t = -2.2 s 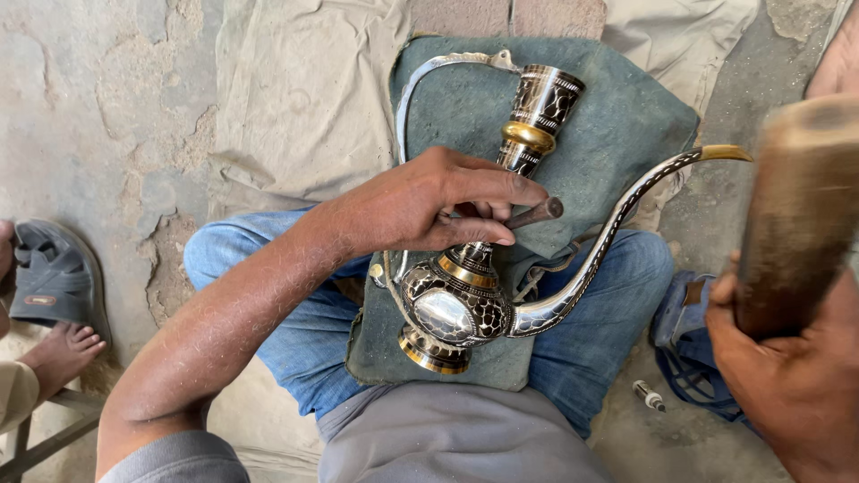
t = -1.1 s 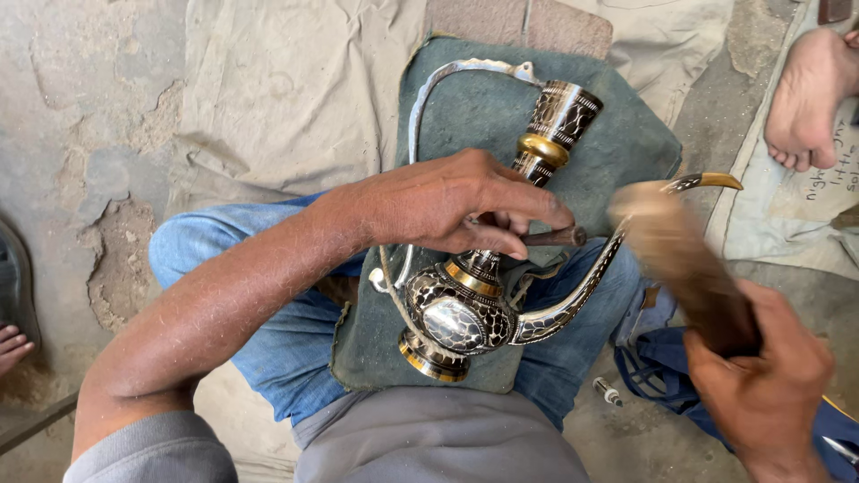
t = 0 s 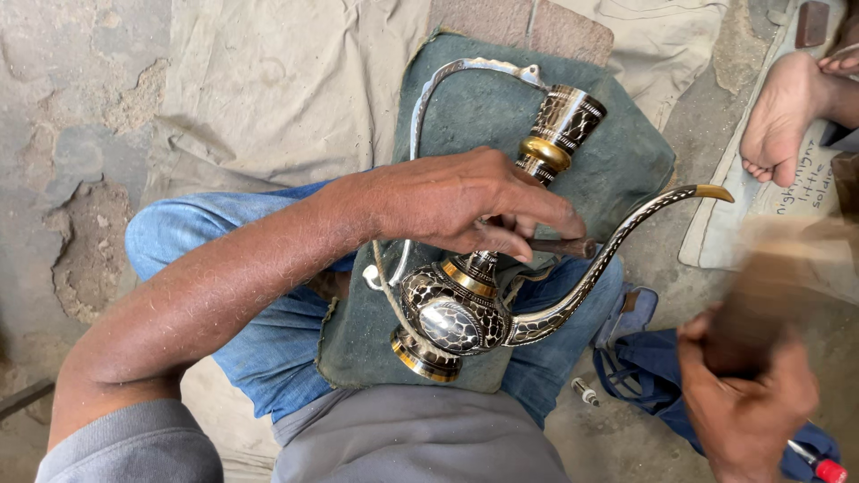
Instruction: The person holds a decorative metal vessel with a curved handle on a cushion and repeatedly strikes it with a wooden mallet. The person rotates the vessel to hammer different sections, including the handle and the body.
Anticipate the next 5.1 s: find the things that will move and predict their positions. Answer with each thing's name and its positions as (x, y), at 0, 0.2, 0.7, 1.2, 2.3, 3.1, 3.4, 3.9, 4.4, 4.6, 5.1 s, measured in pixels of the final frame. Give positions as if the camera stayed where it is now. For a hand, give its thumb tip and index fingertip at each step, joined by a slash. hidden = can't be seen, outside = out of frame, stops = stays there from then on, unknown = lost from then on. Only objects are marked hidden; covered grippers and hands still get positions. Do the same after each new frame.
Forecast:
engraved metal ewer: (481, 255) (481, 256) (481, 257) (482, 256) (482, 261) (495, 268) (499, 269) (501, 272) (498, 270) (503, 268) (506, 269)
wooden mallet stick: (758, 302) (732, 306) (799, 269) outside (703, 211) (713, 247) (608, 257) (608, 260) (621, 249) (613, 247) (625, 252)
small steel chisel: (560, 247) (562, 246) (519, 202) (523, 198) (515, 217) (548, 232) (551, 227) (554, 229) (552, 227) (558, 226) (563, 229)
left hand: (539, 266)/(588, 237) (532, 267)/(579, 241) (512, 238)/(524, 187) (514, 234)/(528, 174) (512, 247)/(524, 200) (519, 255)/(547, 220) (522, 251)/(548, 213) (530, 251)/(558, 212) (525, 252)/(557, 208) (532, 253)/(568, 208) (539, 257)/(580, 211)
right hand: (696, 332)/(727, 326) (704, 334)/(736, 327) (710, 317)/(745, 295) (824, 264)/(852, 247) (772, 267)/(794, 238) (610, 338)/(644, 311) (604, 328)/(635, 292) (617, 326)/(647, 303) (612, 310)/(648, 298) (605, 312)/(638, 296) (599, 321)/(622, 291)

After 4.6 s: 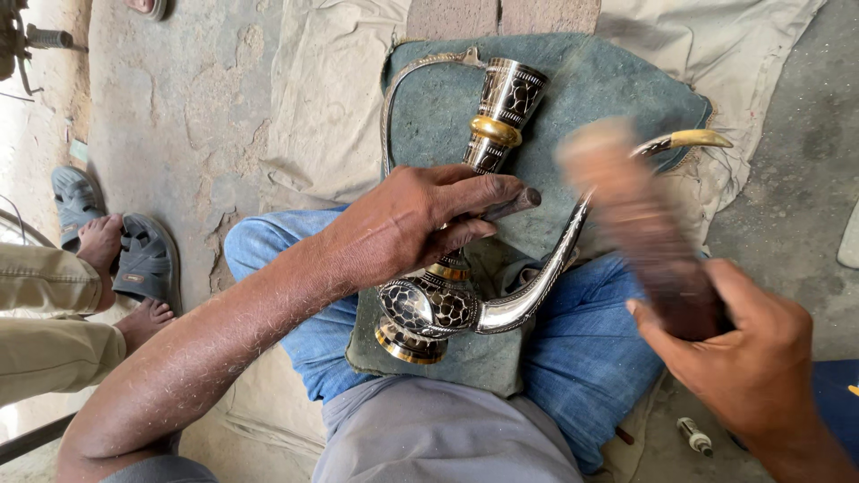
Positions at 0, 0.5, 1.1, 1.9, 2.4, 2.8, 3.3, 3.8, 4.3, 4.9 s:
wooden mallet stick: (647, 235) (669, 240) (622, 259) (717, 241) (776, 273) (617, 244) (640, 244) (744, 252) (626, 282) (621, 285)
small steel chisel: (514, 204) (515, 205) (506, 210) (519, 209) (528, 200) (530, 210) (507, 192) (533, 201) stops
left hand: (490, 234)/(522, 184) (494, 237)/(530, 185) (495, 235)/(529, 192) (498, 235)/(535, 193) (511, 226)/(550, 184) (506, 226)/(548, 190) (492, 220)/(516, 174) (507, 222)/(547, 186) (511, 224)/(550, 183) (512, 226)/(553, 181)
right hand: (641, 313)/(686, 294) (638, 325)/(669, 288) (637, 325)/(673, 309) (643, 327)/(680, 308) (671, 323)/(696, 304) (625, 317)/(654, 283) (651, 310)/(686, 289) (618, 353)/(661, 297) (606, 366)/(641, 342) (596, 367)/(628, 340)

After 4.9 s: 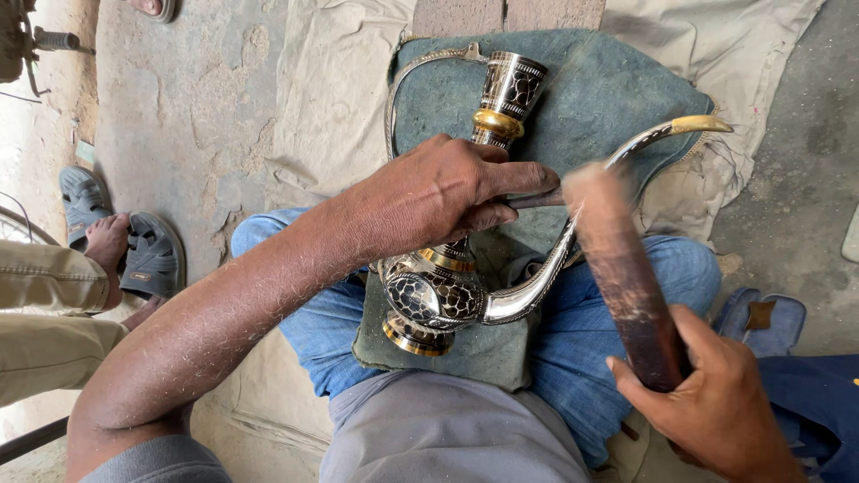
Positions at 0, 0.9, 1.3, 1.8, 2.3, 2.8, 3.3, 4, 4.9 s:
engraved metal ewer: (456, 246) (450, 243) (447, 242) (451, 241) (442, 242) (406, 222) (414, 212) (429, 205) (435, 206)
wooden mallet stick: (625, 279) (766, 240) (653, 238) (702, 213) (618, 223) (537, 190) (605, 193) (587, 202) (541, 217)
small steel chisel: (537, 200) (526, 198) (512, 199) (411, 144) (381, 158) (372, 166) (394, 163) (440, 154) (439, 169)
left hand: (518, 219)/(558, 174) (510, 221)/(548, 178) (501, 223)/(529, 185) (429, 182)/(421, 137) (400, 176)/(402, 142) (401, 176)/(400, 146) (397, 204)/(399, 184) (422, 190)/(443, 151) (433, 196)/(447, 151)
right hand: (601, 360)/(632, 333) (659, 317)/(701, 287) (683, 312)/(695, 263) (633, 302)/(651, 276) (508, 306)/(516, 284) (458, 284)/(466, 262) (555, 284)/(578, 238) (568, 289)/(597, 249) (583, 272)/(594, 219)

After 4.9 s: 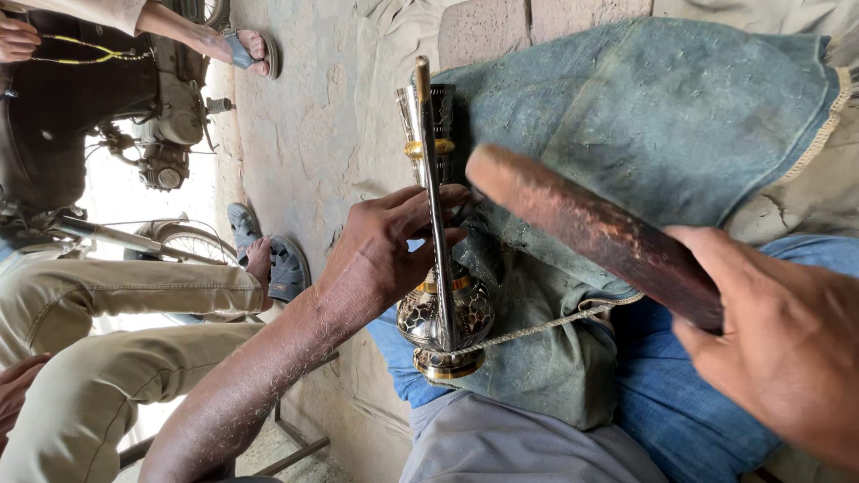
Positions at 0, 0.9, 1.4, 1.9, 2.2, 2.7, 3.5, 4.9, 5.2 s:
wooden mallet stick: (600, 239) (796, 221) (594, 238) (806, 190) (805, 182) (591, 242) (610, 198) (630, 226) (660, 168)
left hand: (460, 237)/(469, 190) (454, 235)/(463, 186) (454, 235)/(460, 185) (448, 240)/(457, 196) (445, 236)/(454, 195) (451, 235)/(442, 210) (452, 240)/(458, 193) (454, 242)/(461, 196) (455, 235)/(455, 188)
right hand: (656, 304)/(668, 239) (669, 278)/(697, 264) (674, 331)/(681, 272) (665, 282)/(696, 254) (675, 285)/(707, 263) (675, 334)/(683, 285) (672, 297)/(700, 252) (723, 312)/(725, 256) (674, 280)/(713, 221)

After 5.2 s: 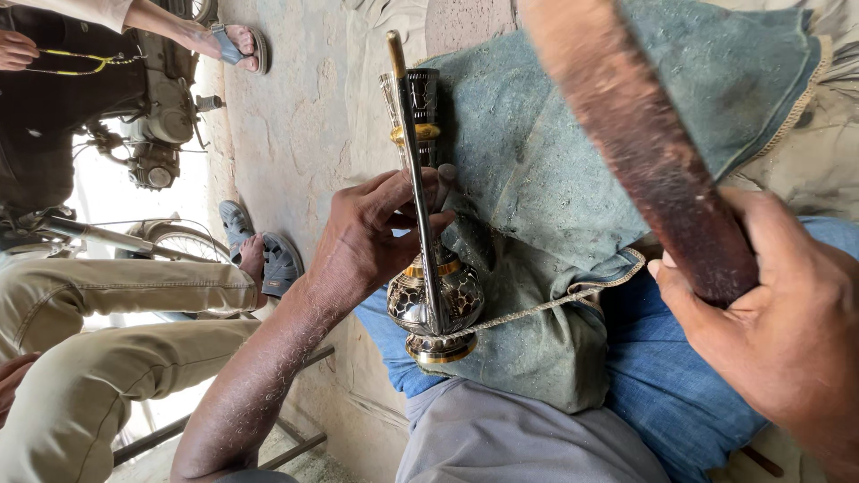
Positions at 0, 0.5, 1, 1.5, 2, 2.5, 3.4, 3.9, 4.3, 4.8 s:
wooden mallet stick: (642, 148) (612, 160) (596, 212) (816, 222) outside outside (503, 149) (461, 160) (475, 133) (500, 172)
small steel chisel: (443, 182) (446, 181) (453, 187) (412, 191) (383, 183) (410, 184) (424, 175) (437, 179) (435, 181) (437, 188)
left hand: (446, 220)/(445, 173) (450, 218)/(447, 170) (447, 224)/(449, 176) (402, 218)/(405, 186) (407, 212)/(393, 197) (429, 216)/(411, 176) (429, 212)/(421, 163) (439, 213)/(432, 168) stops
right hand: (657, 255)/(692, 197) (675, 263)/(698, 210) (672, 292)/(669, 229) (713, 301)/(753, 282) (824, 308)/outside (751, 345)/(832, 252) (551, 336)/(586, 183) (496, 323)/(524, 187) (508, 297)/(531, 163) (543, 308)/(555, 165)

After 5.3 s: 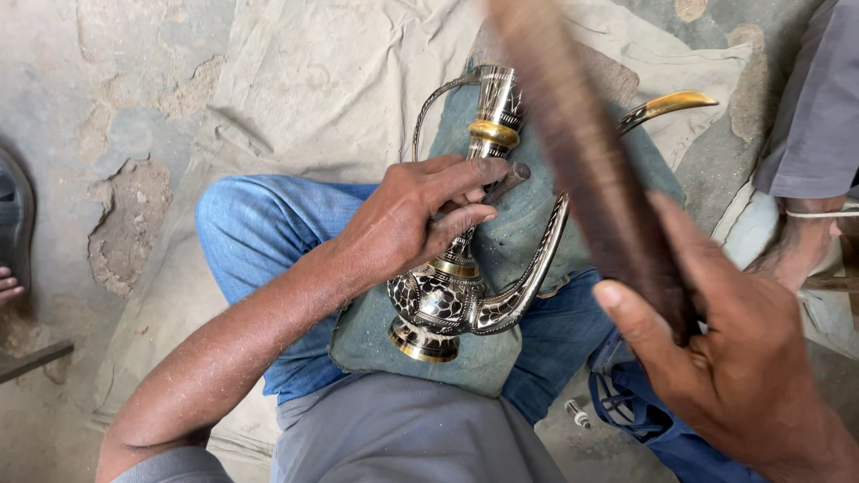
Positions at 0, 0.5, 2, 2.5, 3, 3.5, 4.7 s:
wooden mallet stick: (593, 168) (560, 171) (564, 210) (603, 182) (592, 183) (569, 210) (556, 189)
small steel chisel: (505, 185) (489, 187) (485, 206) (489, 193) (488, 191) (483, 201) (491, 203)
left hand: (493, 212)/(510, 164) (484, 216)/(493, 172) (484, 233)/(492, 180) (481, 227)/(485, 177) (485, 228)/(489, 177) (485, 226)/(494, 176) (476, 232)/(491, 183)
right hand: (611, 285)/(659, 184) (603, 285)/(632, 183) (626, 323)/(664, 232) (650, 310)/(692, 229) (648, 315)/(665, 238) (618, 330)/(634, 242) (621, 318)/(656, 246)

